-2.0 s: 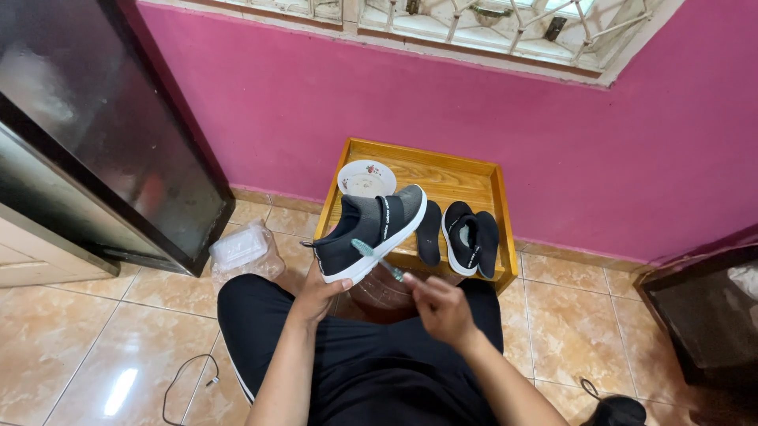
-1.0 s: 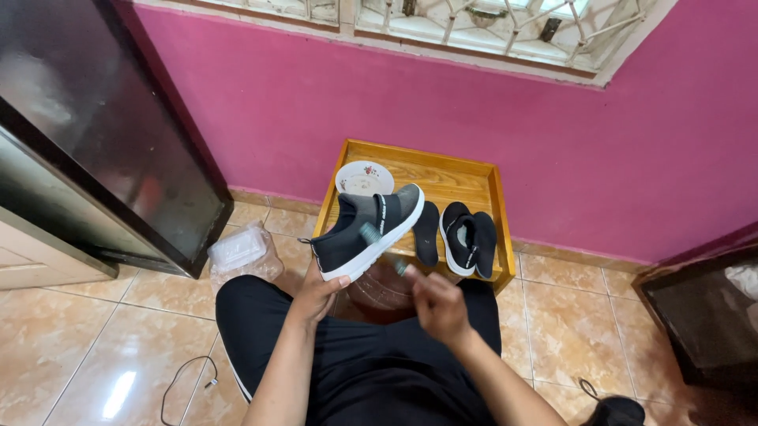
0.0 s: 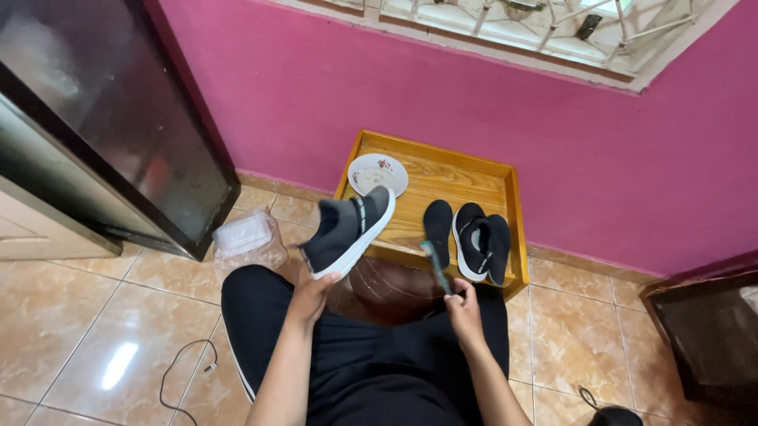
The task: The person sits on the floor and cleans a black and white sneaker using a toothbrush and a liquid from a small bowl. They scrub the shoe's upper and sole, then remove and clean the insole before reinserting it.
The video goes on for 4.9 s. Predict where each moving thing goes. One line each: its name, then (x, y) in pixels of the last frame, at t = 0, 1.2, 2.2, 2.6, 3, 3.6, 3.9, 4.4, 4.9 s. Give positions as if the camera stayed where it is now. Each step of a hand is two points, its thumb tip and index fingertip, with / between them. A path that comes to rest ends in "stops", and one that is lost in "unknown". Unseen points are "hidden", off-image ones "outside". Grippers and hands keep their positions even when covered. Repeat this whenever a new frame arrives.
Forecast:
black sneaker with white sole: (349, 233) (346, 238) (350, 235) (355, 232) (363, 229) (372, 227) (376, 229) (381, 233) (378, 236)
teal toothbrush: (438, 271) (400, 187) (378, 247) (352, 272) (393, 245) (378, 283) (384, 285) stops
left hand: (346, 271)/(328, 238) (351, 266)/(330, 242) (348, 270)/(336, 244) (352, 274)/(338, 242) (363, 276)/(347, 238) (364, 277)/(350, 240) (368, 279)/(357, 241) (380, 284)/(363, 246) (372, 290)/(351, 248)
right hand: (449, 292)/(455, 276) (410, 201)/(407, 192) (399, 278)/(389, 264) (389, 288)/(374, 276) (413, 280)/(400, 268) (418, 300)/(407, 289) (426, 305)/(412, 292) (423, 301)/(407, 295) (422, 304)/(413, 303)

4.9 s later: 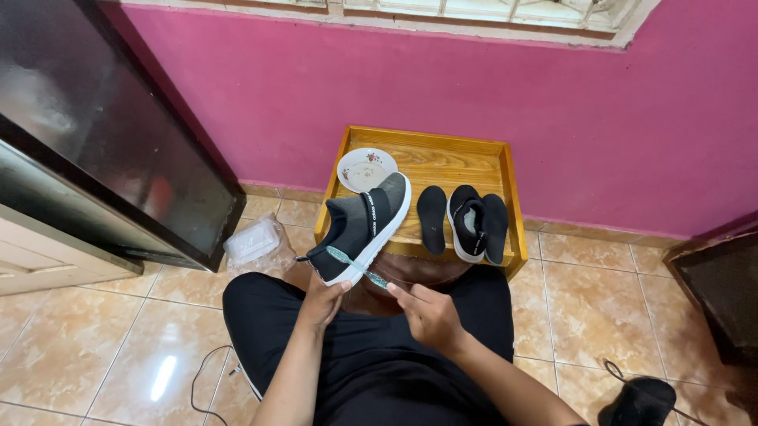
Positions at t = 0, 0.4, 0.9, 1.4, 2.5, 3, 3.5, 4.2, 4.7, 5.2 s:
black sneaker with white sole: (361, 228) (355, 229) (355, 230) (336, 237) (331, 244) (324, 241) (326, 232) (351, 230) stops
teal toothbrush: (366, 272) (393, 239) (379, 253) (420, 206) (386, 183) (387, 182) (379, 227) (375, 241) (384, 240) (390, 235)
left hand: (359, 281)/(337, 243) (347, 279)/(334, 241) (355, 280)/(335, 242) (345, 271)/(327, 244) (336, 275)/(317, 255) (328, 271)/(313, 253) (328, 268)/(316, 248) (344, 276)/(334, 245) (355, 278)/(341, 244) (356, 280)/(338, 242)
right hand: (403, 290)/(395, 290) (416, 280)/(410, 260) (396, 281)/(400, 285) (435, 231)/(431, 215) (397, 189)/(392, 184) (405, 200)/(398, 186) (401, 252)/(395, 238) (391, 273)/(386, 276) (398, 272)/(397, 281) (403, 270)/(401, 283)

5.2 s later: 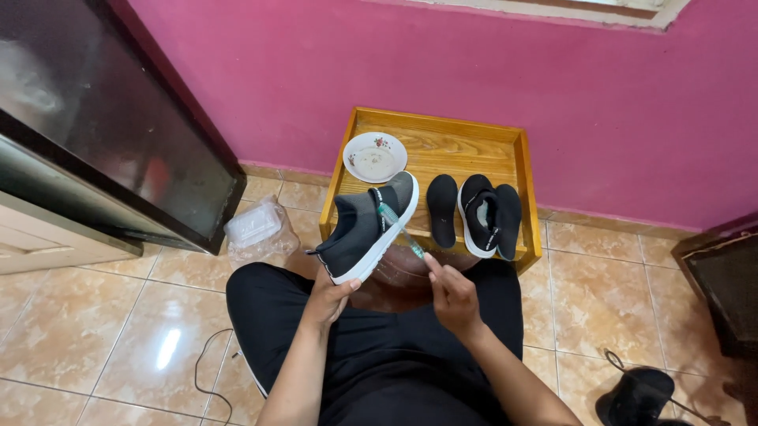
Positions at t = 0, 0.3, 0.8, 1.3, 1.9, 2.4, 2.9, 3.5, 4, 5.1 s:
black sneaker with white sole: (367, 228) (373, 229) (373, 227) (363, 225) (368, 237) (413, 220) (417, 207) (410, 204) stops
teal toothbrush: (407, 238) (403, 241) (415, 236) (452, 258) (459, 246) (460, 247) (462, 246) (456, 249) (474, 250) (489, 251)
left hand: (367, 281)/(348, 239) (368, 283)/(349, 240) (373, 281)/(347, 235) (354, 288)/(328, 242) (366, 279)/(347, 226) (414, 254)/(393, 212) (418, 247)/(392, 208) (351, 268)/(353, 284) (439, 275)/(441, 260) (463, 233)/(449, 215)
right hand: (421, 277)/(418, 289) (430, 276)/(418, 262) (435, 278)/(424, 264) (473, 283)/(470, 269) (474, 274)/(471, 257) (473, 277)/(471, 258) (476, 278)/(473, 259) (471, 277)/(467, 258) (488, 278)/(481, 257) (506, 277)/(491, 256)

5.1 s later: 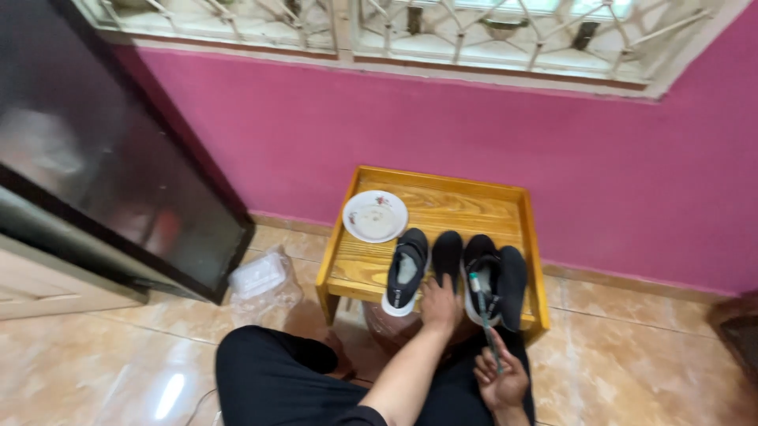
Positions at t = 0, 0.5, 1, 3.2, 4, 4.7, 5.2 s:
teal toothbrush: (486, 319) (488, 315) (460, 299) (416, 274) (421, 325) (430, 324) (433, 324)
black insole: (447, 260) (443, 305) (398, 303) (377, 284) (360, 307) (370, 309) (387, 314)
left hand: (461, 296)/(446, 276) (450, 341)/(445, 325) (392, 343)/(392, 309) (350, 301)/(357, 296) (342, 292)/(347, 282) (341, 290)/(354, 288) (356, 301)/(368, 297)
right hand: (504, 350)/(489, 325) (508, 347)/(491, 322) (465, 324)/(459, 324) (405, 290)/(401, 284) (409, 362)/(411, 364) (417, 360)/(416, 358) (426, 356)/(423, 356)

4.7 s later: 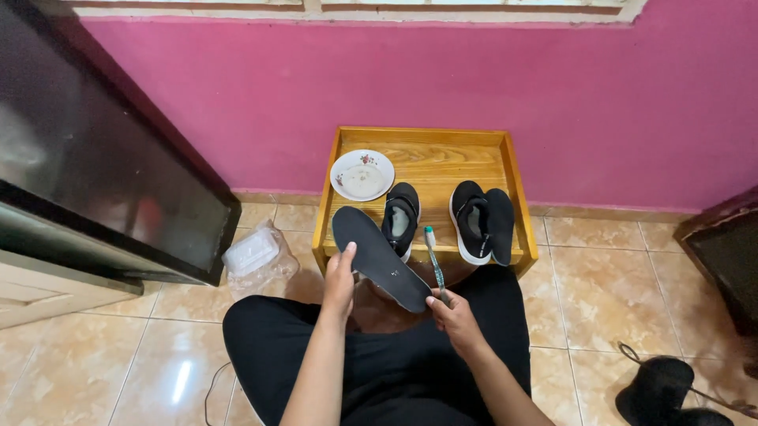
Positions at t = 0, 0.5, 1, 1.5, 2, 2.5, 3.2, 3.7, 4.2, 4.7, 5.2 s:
teal toothbrush: (436, 265) (437, 266) (471, 252) (468, 255) (471, 253) (476, 250) (471, 257) (469, 256) (463, 260) (464, 261) (474, 259)
black insole: (379, 258) (395, 262) (440, 244) (437, 234) (438, 241) (420, 291) (412, 288) stops
left hand: (350, 244)/(360, 242) (364, 254)/(375, 249) (346, 304)/(345, 299) (422, 280)/(418, 281) (438, 268)/(434, 260) (380, 313)/(390, 305) (383, 318)/(367, 291) (387, 326)/(374, 296) (382, 326)/(377, 312) (384, 324)/(384, 319) (387, 323)/(376, 298)
right hand: (428, 299)/(426, 298) (434, 295)/(432, 296) (455, 274)/(451, 269) (460, 277)/(457, 265) (462, 279)/(459, 270) (454, 273)/(467, 276) (449, 284)/(458, 279) (447, 283)/(456, 283) (446, 285)/(456, 287) (446, 284)/(458, 284) (452, 280)/(467, 281)

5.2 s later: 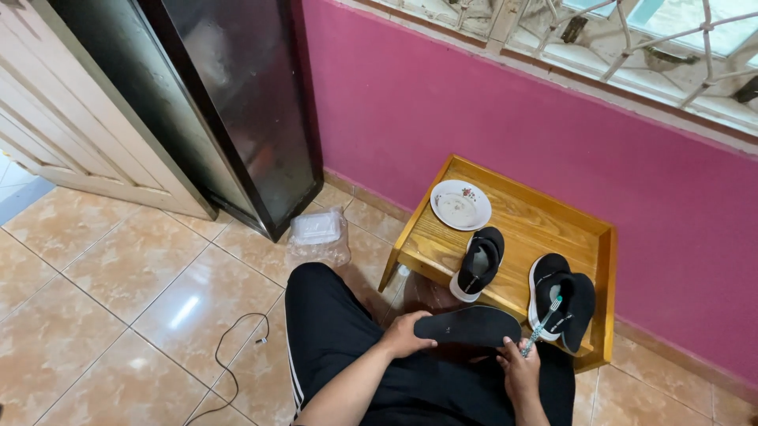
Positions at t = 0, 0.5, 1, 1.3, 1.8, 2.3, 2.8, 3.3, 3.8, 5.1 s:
teal toothbrush: (540, 327) (536, 322) (532, 323) (525, 322) (525, 324) (525, 324) (527, 323) (518, 319) stops
black insole: (468, 328) (467, 328) (465, 327) (461, 329) (461, 331) (461, 327) (461, 327) (449, 340) (450, 339) (454, 335)
left hand: (436, 344)/(433, 317) (432, 350)/(427, 326) (436, 340)/(431, 326) (434, 348)/(431, 329) (430, 351)/(431, 316) (430, 341)/(432, 316) (435, 343)/(431, 321) (428, 320)/(450, 345) (431, 321)/(446, 353) (434, 319)/(452, 350)
right hand: (508, 336)/(523, 344) (503, 336)/(518, 344) (502, 336)/(515, 345) (496, 337)/(511, 344) (495, 337)/(510, 347) (498, 337)/(511, 346) (499, 336)/(512, 346) (490, 336)/(507, 347) (490, 337)/(507, 346) (488, 336)/(501, 344)

